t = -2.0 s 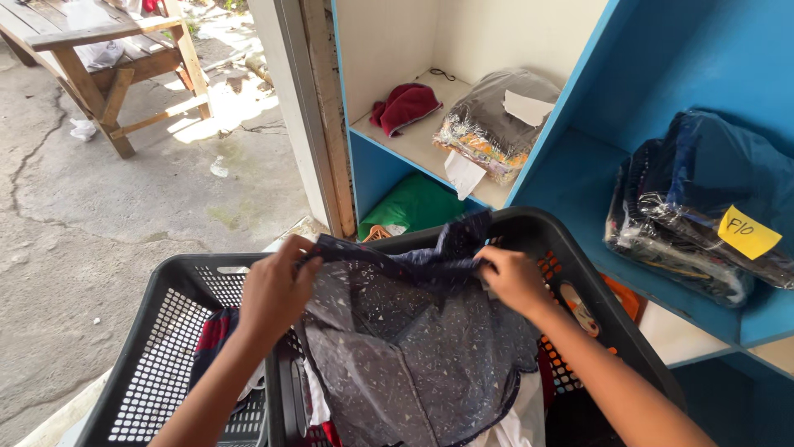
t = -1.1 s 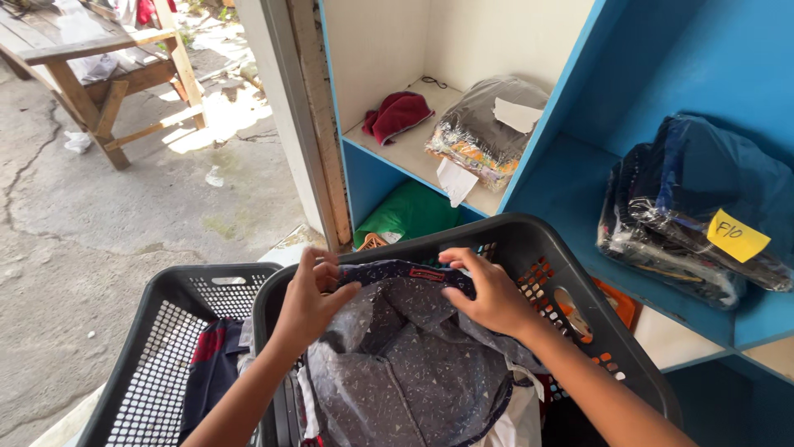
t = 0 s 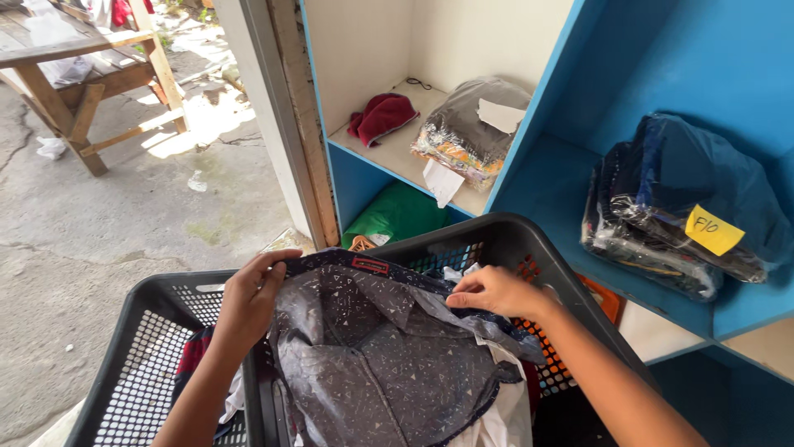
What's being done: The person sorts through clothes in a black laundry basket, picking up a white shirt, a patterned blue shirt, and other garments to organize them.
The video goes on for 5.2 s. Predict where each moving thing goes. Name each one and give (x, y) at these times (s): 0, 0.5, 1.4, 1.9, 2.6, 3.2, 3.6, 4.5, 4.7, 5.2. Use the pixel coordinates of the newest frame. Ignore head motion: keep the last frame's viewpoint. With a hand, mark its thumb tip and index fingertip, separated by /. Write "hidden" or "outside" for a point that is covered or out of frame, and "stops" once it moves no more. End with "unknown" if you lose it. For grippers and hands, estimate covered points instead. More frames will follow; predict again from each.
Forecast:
navy speckled button-up shirt: (387, 345) (413, 327) (415, 344) (415, 346) (417, 345) (420, 344) (413, 347) stops
left hand: (283, 267)/(295, 253) (355, 288)/(349, 257) (415, 295)/(413, 282) (424, 307)/(423, 295) (425, 309)/(420, 301) (422, 302)/(417, 294) (420, 309)/(426, 298) (423, 313)/(418, 310) (421, 316)/(420, 311) (407, 303)/(386, 286)
right hand: (452, 305)/(456, 298) (464, 248)/(469, 247) (434, 313)/(438, 296) (437, 309)/(443, 305) (436, 306)/(438, 302) (445, 299)/(437, 300) (438, 313)/(444, 310) (424, 316)/(436, 319) (426, 318)/(438, 316) (417, 314)/(425, 307)

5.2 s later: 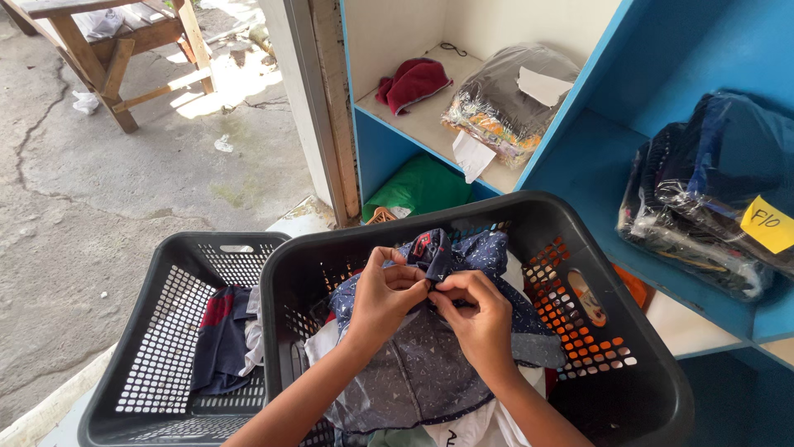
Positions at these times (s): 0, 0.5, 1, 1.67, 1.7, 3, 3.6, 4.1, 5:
navy speckled button-up shirt: (428, 333) (424, 330) (430, 331) (421, 332) (422, 332) (425, 331) (414, 307) (414, 307) (478, 260)
large black laundry basket: (469, 341) (469, 341) (469, 341) (469, 341) (469, 341) (469, 341) (446, 344) (457, 329) (457, 329)
left hand: (425, 283)/(403, 264) (428, 285)/(410, 273) (433, 288)/(414, 276) (427, 297)/(407, 269) (425, 297)/(405, 270) (422, 298)/(403, 281) (288, 326)/(282, 297) (338, 266)/(348, 245) (394, 309)/(384, 288)
right hand: (434, 295)/(443, 289) (448, 294)/(450, 284) (455, 293)/(459, 287) (433, 307)/(456, 309) (433, 308)/(455, 310) (438, 291)/(432, 289) (478, 387)/(479, 374) (484, 345)/(484, 335) (574, 251)/(558, 216)

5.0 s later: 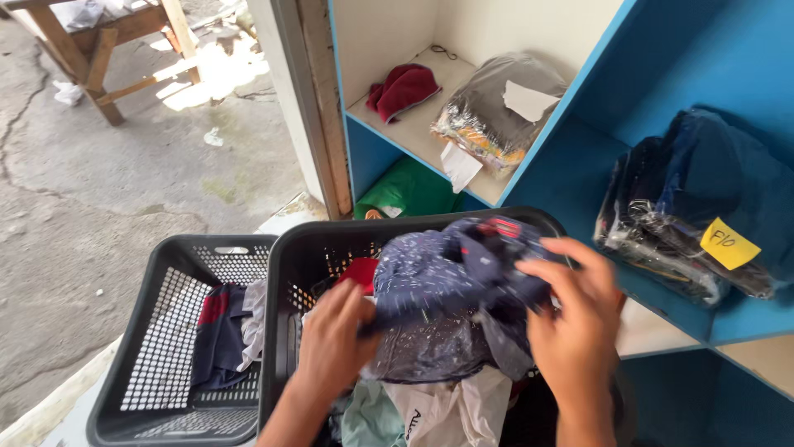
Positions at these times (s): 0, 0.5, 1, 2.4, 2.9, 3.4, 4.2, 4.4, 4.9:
navy speckled button-up shirt: (453, 292) (448, 314) (442, 310) (438, 329) (439, 330) (449, 335) (441, 321) (445, 327) (449, 325)
left hand: (375, 334)/(365, 317) (389, 358)/(367, 330) (383, 363)/(381, 326) (401, 282)/(388, 278) (407, 289)/(400, 287) (415, 303)/(403, 305) (434, 301)/(426, 304) (436, 301)/(428, 302) (441, 308)/(434, 308)
right hand: (539, 291)/(524, 262) (475, 243)/(482, 197) (417, 374)/(430, 358) (429, 281)/(433, 279) (422, 288)/(432, 285) (419, 302)/(430, 294) (453, 304)/(451, 299) (455, 318)/(451, 304) (459, 315)/(452, 306)

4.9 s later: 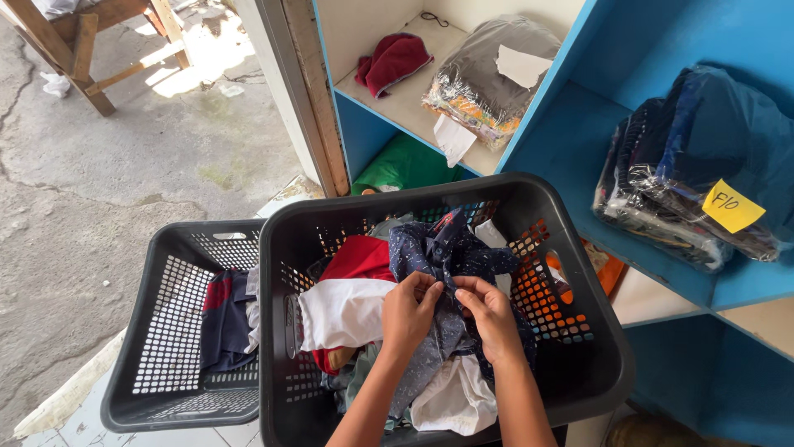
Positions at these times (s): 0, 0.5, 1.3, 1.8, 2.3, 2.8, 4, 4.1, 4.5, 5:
navy speckled button-up shirt: (449, 300) (448, 301) (450, 301) (448, 305) (444, 304) (449, 294) (444, 289) (439, 285) (442, 278) (441, 289)
left hand: (440, 285)/(432, 285) (436, 283)/(430, 286) (434, 289)/(433, 286) (430, 287)/(429, 293) (429, 284)/(424, 267) (423, 325)/(405, 314) (432, 342)/(415, 309) (432, 317)/(416, 291) (429, 274)/(418, 259) (428, 310)/(411, 278)
right hand: (458, 291)/(452, 282) (453, 290)/(446, 285) (441, 295)/(442, 296) (437, 296)/(443, 294) (456, 286)/(457, 273) (444, 333)/(458, 316) (441, 326)/(438, 316) (445, 312)/(438, 304) (436, 341)/(456, 322) (466, 358)/(447, 340)

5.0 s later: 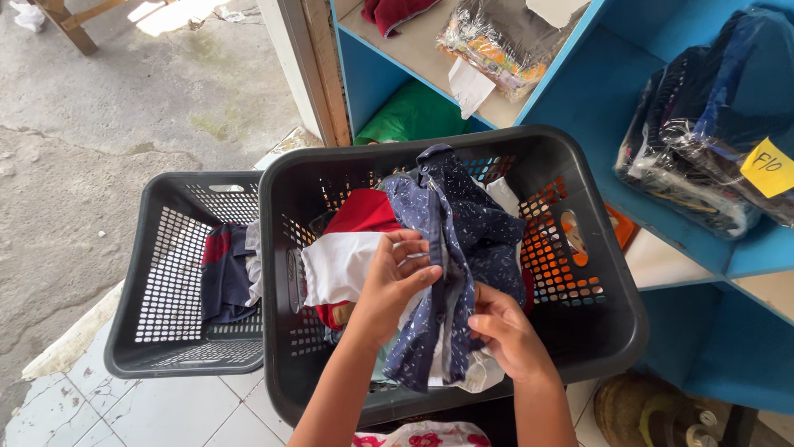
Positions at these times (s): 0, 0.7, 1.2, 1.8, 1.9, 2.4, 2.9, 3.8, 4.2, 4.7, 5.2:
navy speckled button-up shirt: (452, 248) (450, 239) (456, 251) (461, 249) (459, 249) (456, 246) (453, 241) (452, 241) (455, 247) (444, 262) (503, 246)
left hand: (438, 271)/(419, 236) (457, 311)/(433, 303) (450, 314)/(442, 306) (452, 317)/(435, 315) (455, 321)/(439, 319) (442, 310)/(435, 303) (436, 300)/(434, 293) (431, 296)/(406, 271) (439, 308)/(426, 282) (396, 296)/(391, 276) (445, 268)/(447, 150)
right hand: (475, 321)/(455, 302) (451, 318)/(455, 306) (466, 320)/(468, 309) (469, 318)/(464, 306) (469, 317)/(465, 306) (455, 315)/(456, 301) (444, 311)/(450, 298) (439, 311)/(451, 296) (454, 316)/(458, 309) (444, 199)/(461, 172) (567, 200)/(547, 178)

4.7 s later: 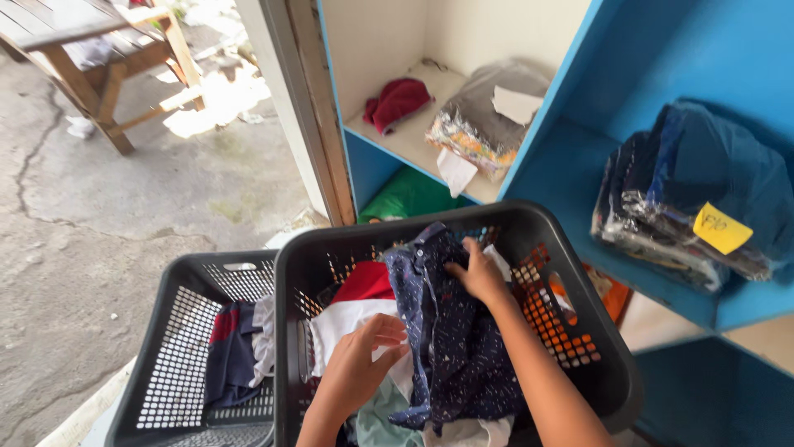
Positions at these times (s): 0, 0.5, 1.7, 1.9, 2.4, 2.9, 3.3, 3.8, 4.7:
navy speckled button-up shirt: (449, 323) (494, 299) (439, 289) (441, 290) (495, 338) (649, 352) (533, 290) (461, 286) (429, 278)
left hand: (402, 351)/(398, 332) (445, 321)/(444, 219) (362, 347)/(362, 298) (362, 336)/(356, 323) (453, 370)/(457, 271) (502, 321)/(511, 300) (444, 313)/(444, 291) (396, 247)/(381, 222) (298, 231)/(316, 241)
right hand: (447, 263)/(462, 239) (539, 258)/(523, 240) (435, 404)/(427, 330) (427, 409)/(416, 347) (569, 365)/(559, 341) outside (667, 230)/(656, 220) (451, 337)/(456, 288) (512, 263)/(526, 237)

